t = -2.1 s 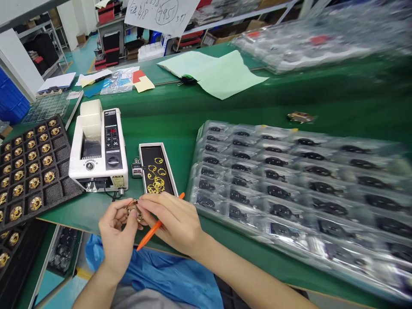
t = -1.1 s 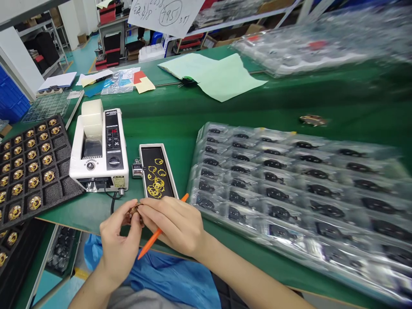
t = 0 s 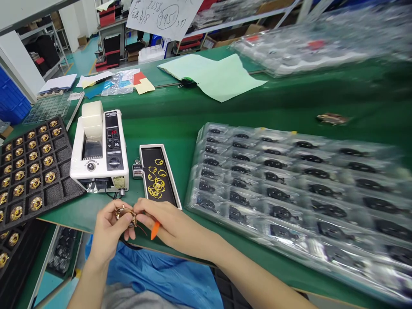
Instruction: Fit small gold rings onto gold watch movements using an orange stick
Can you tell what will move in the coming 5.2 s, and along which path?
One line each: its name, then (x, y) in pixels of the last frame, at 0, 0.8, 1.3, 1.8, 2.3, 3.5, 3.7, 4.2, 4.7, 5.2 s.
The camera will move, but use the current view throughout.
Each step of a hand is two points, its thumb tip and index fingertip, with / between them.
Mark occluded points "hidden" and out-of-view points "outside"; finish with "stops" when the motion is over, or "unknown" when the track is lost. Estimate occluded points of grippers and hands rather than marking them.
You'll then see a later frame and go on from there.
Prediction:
orange stick: (156, 228) (158, 206) (176, 201) (180, 189) (169, 198) (163, 195) (166, 192) (171, 227) (191, 160) (205, 111)
gold watch case: (127, 215) (122, 210) (140, 197) (146, 187) (151, 207) (144, 205) (145, 202) (147, 252) (160, 177) (168, 125)
piece of clear tape: hidden hidden hidden (111, 191) (144, 206) (142, 203) (142, 200) (147, 250) hidden hidden
left hand: (134, 211)/(132, 214) (123, 209)/(132, 205) (118, 205)/(115, 195) (111, 189)/(115, 195) (140, 210)/(141, 224) (137, 202)/(137, 217) (131, 200)/(127, 205) (176, 272)/(168, 235) (59, 197)/(64, 195) (54, 179)/(49, 179)
right hand: (137, 213)/(139, 224) (132, 202)/(139, 222) (140, 201)/(151, 212) (154, 191)/(153, 200) (162, 203)/(157, 210) (154, 201)/(154, 210) (156, 200)/(156, 209) (164, 241)/(163, 242) unknown

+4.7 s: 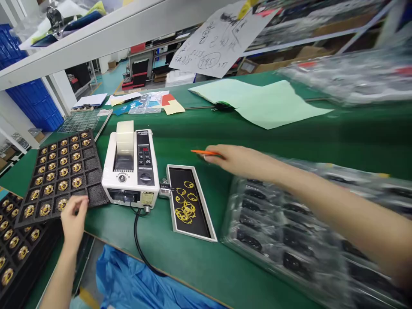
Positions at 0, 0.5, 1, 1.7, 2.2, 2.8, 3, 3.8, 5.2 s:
orange stick: (238, 187) (257, 138) (298, 289) (252, 293) (259, 285) (227, 290) (275, 257) (225, 235) (223, 205)
gold watch case: (241, 221) (322, 155) stops
gold watch case: (77, 182) (77, 180) (159, 228) (178, 229) (180, 231) (176, 230) (171, 230) (174, 243) (173, 221)
left hand: (86, 199)/(89, 199) (80, 182)/(75, 181) (155, 222)/(154, 214) (165, 220)/(171, 213) (168, 222)/(173, 214) (174, 226)/(163, 218) (179, 233)/(160, 220) (184, 244)/(170, 239) (168, 222)/(165, 207)

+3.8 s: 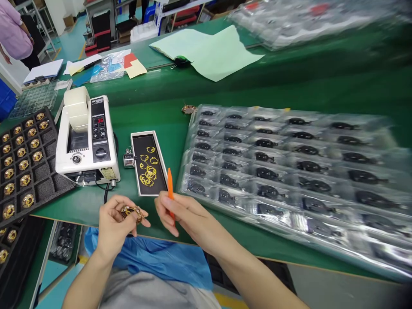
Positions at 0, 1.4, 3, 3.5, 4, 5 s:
orange stick: (171, 192) (171, 164) (262, 142) (173, 184) (158, 181) (143, 189)
gold watch case: (131, 213) (130, 192) (130, 188) (135, 190) (138, 194) (138, 193)
left hand: (142, 209)/(131, 208) (128, 193)/(126, 180) (127, 196)/(124, 179) (135, 195)/(129, 174) (136, 200)/(134, 178) (139, 189)/(136, 182)
right hand: (158, 195)/(164, 219) (156, 174)/(168, 184) (261, 138)/(265, 146) (153, 189)/(152, 198) (141, 189)/(149, 200) (142, 187)/(142, 194)

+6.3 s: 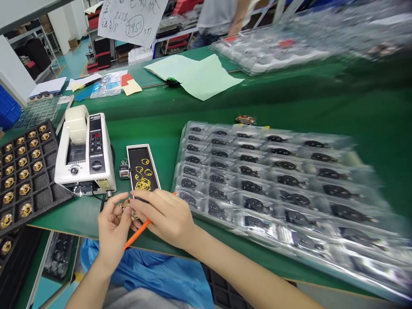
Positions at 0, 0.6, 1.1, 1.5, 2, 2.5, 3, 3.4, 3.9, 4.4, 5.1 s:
orange stick: (145, 226) (146, 229) (145, 229) (171, 215) (152, 244) (148, 218) (151, 196) (163, 195) (155, 189) (150, 193) (149, 195)
gold watch case: (129, 209) (129, 212) (128, 212) (128, 214) (121, 222) (122, 216) (128, 210) (132, 199) (133, 196) (133, 207) (133, 208)
piece of clear tape: hidden hidden hidden hidden hidden hidden hidden hidden (103, 196) (133, 209) (133, 212)
left hand: (134, 205)/(130, 197) (135, 208)/(134, 201) (133, 208)/(133, 203) (132, 205)/(126, 209) (132, 219)/(124, 224) (129, 211)/(125, 221) (122, 210)/(132, 196) (86, 197)/(99, 194) (100, 197)/(105, 203) (129, 208)/(131, 224) (131, 208)/(131, 223)
right hand: (138, 205)/(130, 206) (138, 211)/(129, 211) (137, 210)/(130, 208) (144, 194)/(142, 200) (131, 219)/(134, 230) (126, 209)/(144, 225) (127, 204)/(138, 222) (132, 202)/(146, 214) (138, 197)/(140, 206) (143, 203)/(144, 211) (141, 203)/(143, 212)

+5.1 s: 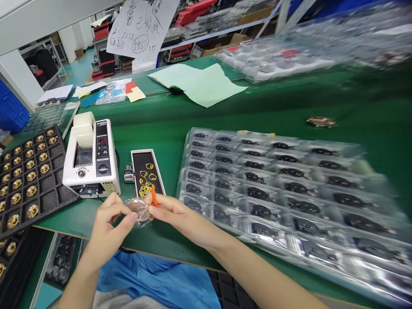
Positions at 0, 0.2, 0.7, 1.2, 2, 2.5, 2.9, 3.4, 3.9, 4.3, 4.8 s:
orange stick: (154, 197) (156, 197) (155, 197) (155, 198) (151, 205) (148, 210) (147, 207) (155, 199) (158, 148) (160, 123) (224, 180)
gold watch case: (138, 210) (139, 210) (138, 210) (138, 208) (137, 216) (137, 220) (135, 221) (135, 224) (144, 170) (150, 127) (150, 127)
gold watch case: (44, 168) (44, 168) (44, 168) (44, 168) (44, 168) (44, 168) (44, 168) (44, 168) (44, 168) (46, 173) (117, 221)
piece of clear tape: (139, 214) (139, 212) (139, 211) (139, 210) (137, 218) (137, 223) (136, 224) (138, 223) hidden hidden hidden
left hand: (137, 210)/(136, 226) (136, 210)/(136, 226) (135, 209)/(133, 226) (135, 206)/(132, 223) (125, 206)/(126, 201) (140, 206)/(141, 213) (135, 200)/(138, 207) (163, 239)/(155, 209) (45, 178)/(49, 177) (49, 165)/(47, 167) (113, 211)/(115, 205)
right hand: (147, 205)/(149, 215) (148, 206)/(149, 215) (148, 206)/(150, 216) (147, 205)/(149, 215) (145, 212)/(150, 223) (143, 214)/(149, 226) (142, 214)/(148, 225) (144, 214)/(139, 221) unknown

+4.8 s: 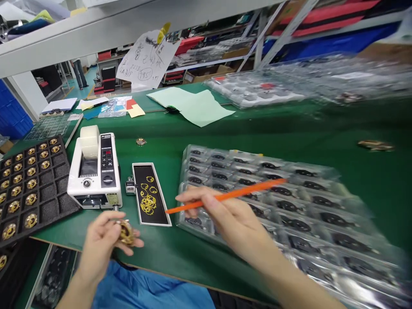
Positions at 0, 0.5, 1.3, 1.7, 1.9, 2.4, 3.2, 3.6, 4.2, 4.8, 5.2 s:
orange stick: (225, 196) (183, 225) (196, 234) (191, 238) (202, 230) (181, 251) (209, 222) (161, 232) (167, 236) (158, 231) (171, 213)
gold watch case: (124, 232) (135, 209) (140, 212) (140, 215) (140, 214) (144, 215) (142, 224) (146, 214) (150, 215) (144, 216) (139, 214)
left hand: (118, 222)/(119, 216) (130, 215)/(126, 197) (132, 220)/(128, 200) (132, 221)/(129, 200) (134, 222)/(129, 200) (141, 218)/(136, 203) (149, 221)/(142, 223) (153, 222)/(145, 203) (147, 225)/(144, 204) (147, 223)/(139, 202) (142, 216)/(135, 203)
right hand: (200, 192)/(177, 204) (159, 220)/(150, 220) (164, 228)/(152, 226) (169, 240)/(153, 240) (170, 228)/(158, 226) (157, 232)/(144, 230) (189, 213)/(169, 215) (153, 215)/(148, 216) (154, 224)/(157, 235) (146, 219)/(143, 222) (163, 206)/(154, 210)

